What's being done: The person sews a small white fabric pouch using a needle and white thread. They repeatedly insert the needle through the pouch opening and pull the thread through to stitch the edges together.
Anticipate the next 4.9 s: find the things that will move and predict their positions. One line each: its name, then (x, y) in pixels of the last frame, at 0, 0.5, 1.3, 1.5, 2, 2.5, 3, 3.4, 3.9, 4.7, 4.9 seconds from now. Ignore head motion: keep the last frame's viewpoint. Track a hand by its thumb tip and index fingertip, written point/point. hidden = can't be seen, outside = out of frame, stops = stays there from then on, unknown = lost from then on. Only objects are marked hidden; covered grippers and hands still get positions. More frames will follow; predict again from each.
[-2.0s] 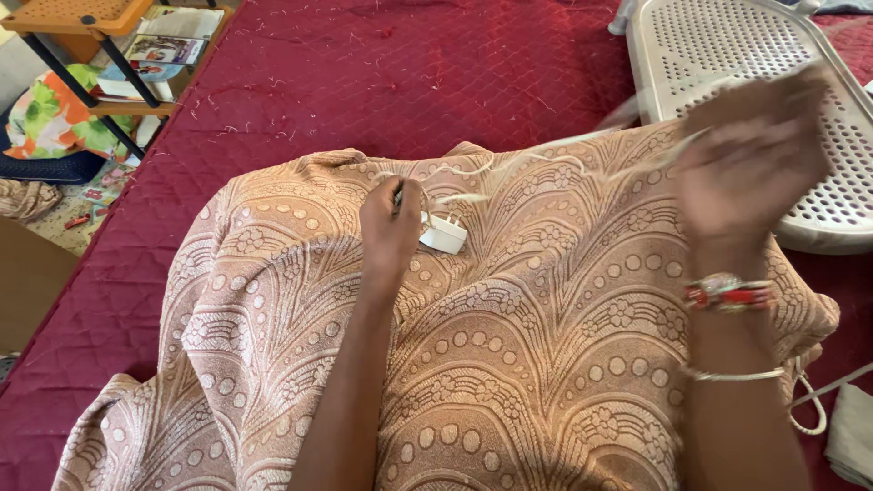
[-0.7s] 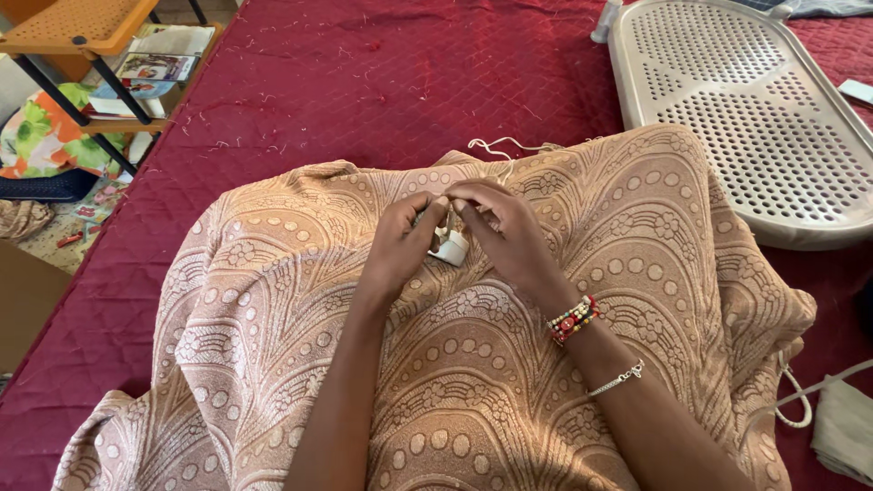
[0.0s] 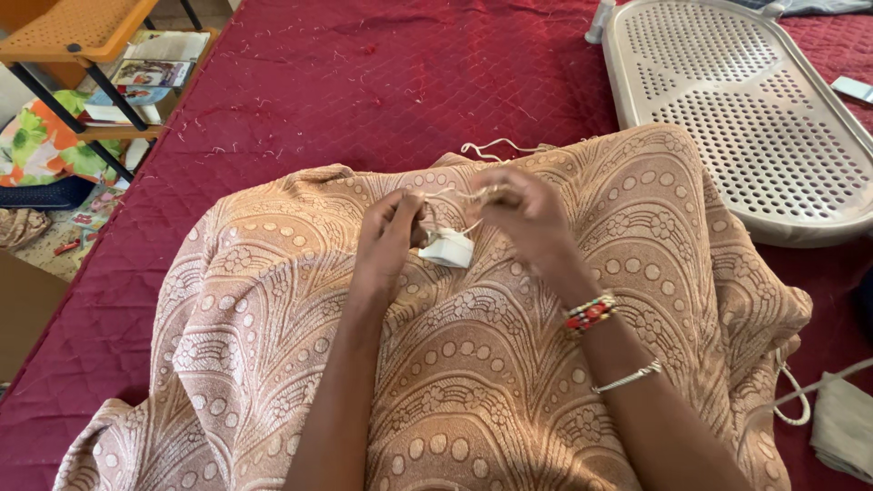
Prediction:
white charger plug with coiled cable: (446, 248) (431, 245) (443, 251) (445, 253) (447, 258) (443, 272) (441, 270) (447, 270) (450, 268) (453, 264) (454, 261)
long white thread: (480, 170) (560, 146) (507, 150) (502, 155) (501, 157) (494, 162) stops
left hand: (417, 197)/(421, 220) (409, 199)/(419, 221) (428, 203)/(433, 224) (420, 197)/(425, 221) (424, 199)/(430, 223) (408, 199)/(409, 220) (405, 207)/(409, 224) (411, 211)/(411, 208) (425, 236)/(426, 226) (416, 216)/(420, 227) (418, 208)/(426, 219)
right hand: (476, 209)/(476, 190) (739, 73)/(729, 57) (448, 230)/(438, 220) (452, 227)/(442, 223) (446, 238)/(438, 231) (435, 241)/(428, 244) (436, 239)/(426, 244) (440, 237)/(430, 246) (449, 230)/(435, 242) (443, 230)/(438, 232) (444, 228)/(441, 229)

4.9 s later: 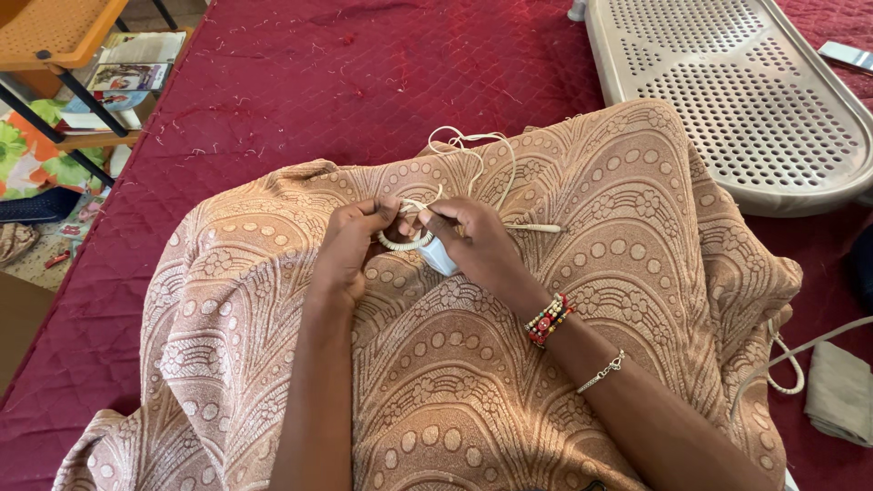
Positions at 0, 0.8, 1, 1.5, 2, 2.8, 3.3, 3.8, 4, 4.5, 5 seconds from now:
white charger plug with coiled cable: (435, 254) (434, 239) (424, 240) (424, 243) (422, 240) (423, 240) (439, 251) (445, 254) stops
long white thread: (469, 154) (466, 153) (463, 153) (462, 155) (463, 155) (459, 158) (448, 164) stops
left hand: (396, 201)/(405, 212) (407, 200)/(412, 209) (403, 200)/(411, 207) (411, 200)/(414, 208) (413, 202)/(410, 215) (411, 204)/(409, 216) (437, 218)/(442, 228) (446, 232)/(446, 235) (450, 229)/(445, 241) (433, 210)/(432, 219) (447, 239)/(450, 236)
right hand: (423, 220)/(421, 222) (429, 212)/(426, 204) (421, 217)/(428, 200) (427, 221)/(429, 200) (423, 222)/(433, 204) (427, 227)/(427, 239) (462, 185)/(449, 207) (474, 174)/(462, 202) (476, 174)/(465, 202) (465, 186)/(454, 192) (478, 176)/(467, 195)

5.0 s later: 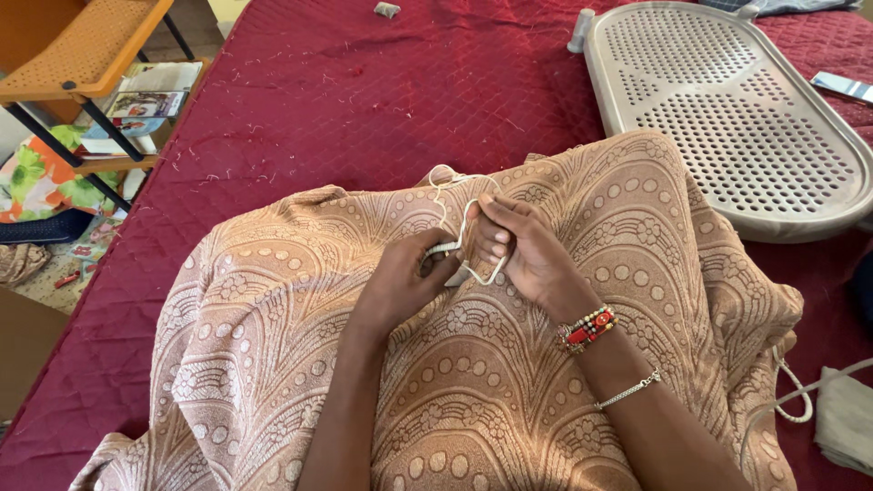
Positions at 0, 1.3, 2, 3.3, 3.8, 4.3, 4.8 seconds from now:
white charger plug with coiled cable: (454, 270) (427, 264) (413, 268) (416, 254) (420, 268) (409, 265) (421, 266)
long white thread: (457, 195) (441, 196) (443, 198) (508, 187) (531, 197) (487, 212) (445, 218)
left hand: (455, 261)/(458, 257) (414, 218)/(422, 238) (398, 217)/(401, 236) (393, 219)/(392, 244) (387, 226)/(397, 242) (397, 218)/(402, 239) (394, 219)/(398, 242)
right hand: (486, 200)/(475, 218) (443, 258)/(431, 256) (413, 284)/(425, 272) (414, 281)/(432, 297) (701, 120)/(686, 132) (414, 251)/(415, 235) (447, 224)/(441, 227)

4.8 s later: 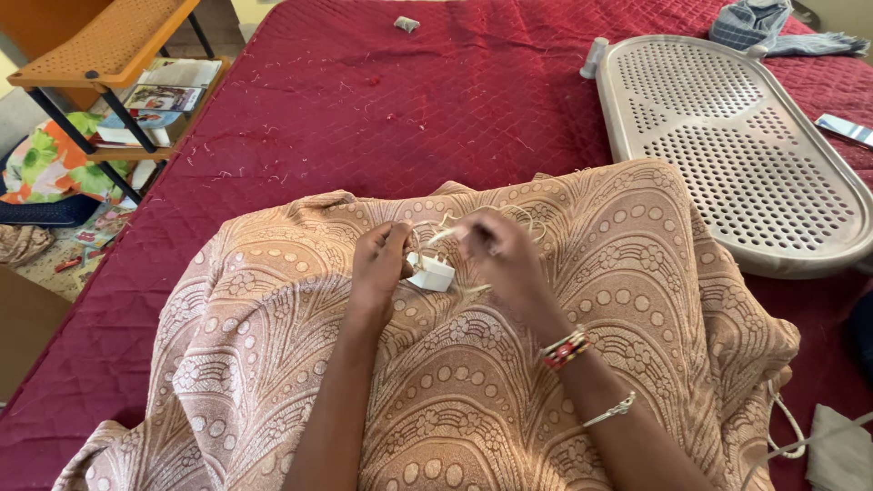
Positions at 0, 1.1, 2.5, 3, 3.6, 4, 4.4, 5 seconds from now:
white charger plug with coiled cable: (430, 274) (421, 276) (437, 271) (438, 276) (447, 278) stops
long white thread: (457, 228) (493, 223) (474, 232) (506, 214) stops
left hand: (407, 225)/(409, 249) (410, 226)/(408, 249) (415, 227)/(414, 251) (423, 232)/(421, 254) (423, 239)/(421, 237) (425, 250)/(428, 244) (426, 254)/(430, 255) (431, 245)/(439, 253)
right hand: (459, 234)/(453, 237) (426, 270)/(430, 264) (504, 243)/(481, 216) (440, 259)/(436, 258) (446, 252)/(438, 253) (446, 253)/(438, 255) (447, 254)/(440, 253) (453, 250)/(446, 242)

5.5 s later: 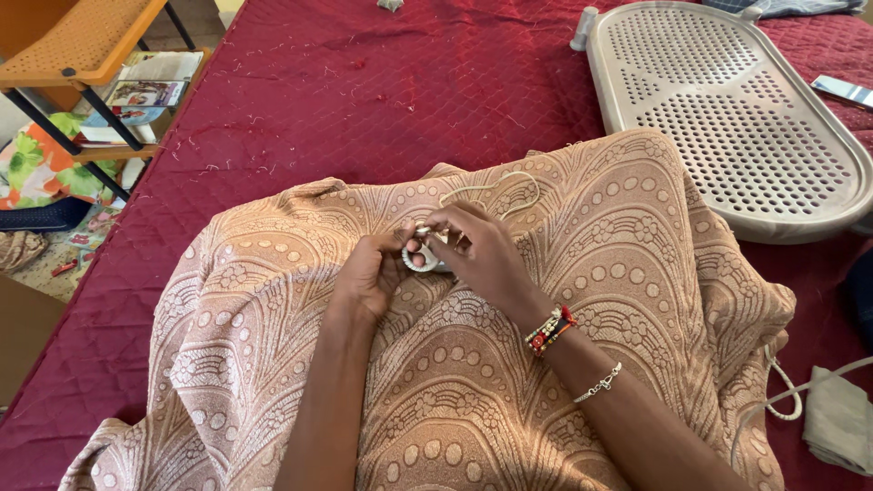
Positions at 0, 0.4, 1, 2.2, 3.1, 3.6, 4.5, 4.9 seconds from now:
white charger plug with coiled cable: (431, 258) (436, 258) (449, 261) (436, 266) (437, 262) (438, 264) (421, 257) (420, 256)
long white thread: (494, 192) (496, 191) (491, 192) (487, 197) (463, 210) (461, 210) (478, 200) (470, 198)
left hand: (410, 233)/(412, 234) (417, 228)/(423, 245) (446, 242)/(447, 248) (418, 220)/(426, 240) (410, 224)/(414, 247) (417, 223)/(422, 245) (390, 221)/(399, 237) (388, 219)/(390, 243)
right hand: (429, 244)/(427, 231) (437, 232)/(434, 221) (449, 224)/(444, 211) (433, 242)/(431, 239) (466, 204)/(456, 214) (507, 180)/(474, 185) (605, 164)/(545, 107) (541, 179)/(541, 167)

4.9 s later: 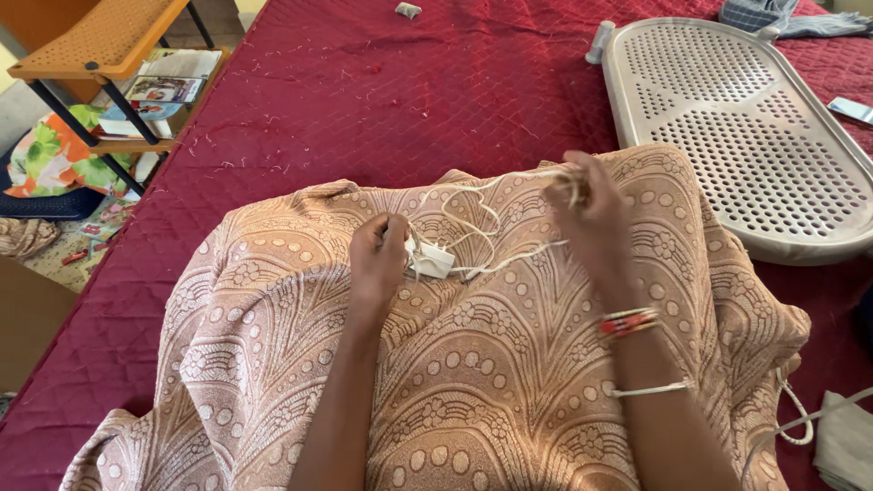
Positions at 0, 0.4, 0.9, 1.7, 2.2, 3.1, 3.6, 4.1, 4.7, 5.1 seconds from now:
white charger plug with coiled cable: (431, 261) (417, 255) (425, 259) (416, 257) (424, 259) (454, 273) stops
long white thread: (484, 205) (493, 199) (471, 198) (485, 207) (523, 191) stops
left hand: (401, 222)/(403, 246) (406, 225)/(408, 243) (386, 219)/(388, 242) (403, 226)/(406, 243) (396, 221)/(395, 244) (436, 234)/(436, 259) (446, 236)/(442, 257) (433, 228)/(437, 248) (420, 227)/(433, 236) (430, 228)/(433, 227)
right hand: (556, 189)/(556, 177) (424, 278)/(439, 269) (571, 163)/(553, 179) (422, 263)/(431, 255) (645, 160)/(629, 167) (452, 240)/(445, 227) (452, 241)/(446, 230) (442, 252)/(435, 247) (449, 244)/(442, 235) (454, 248)/(447, 236)

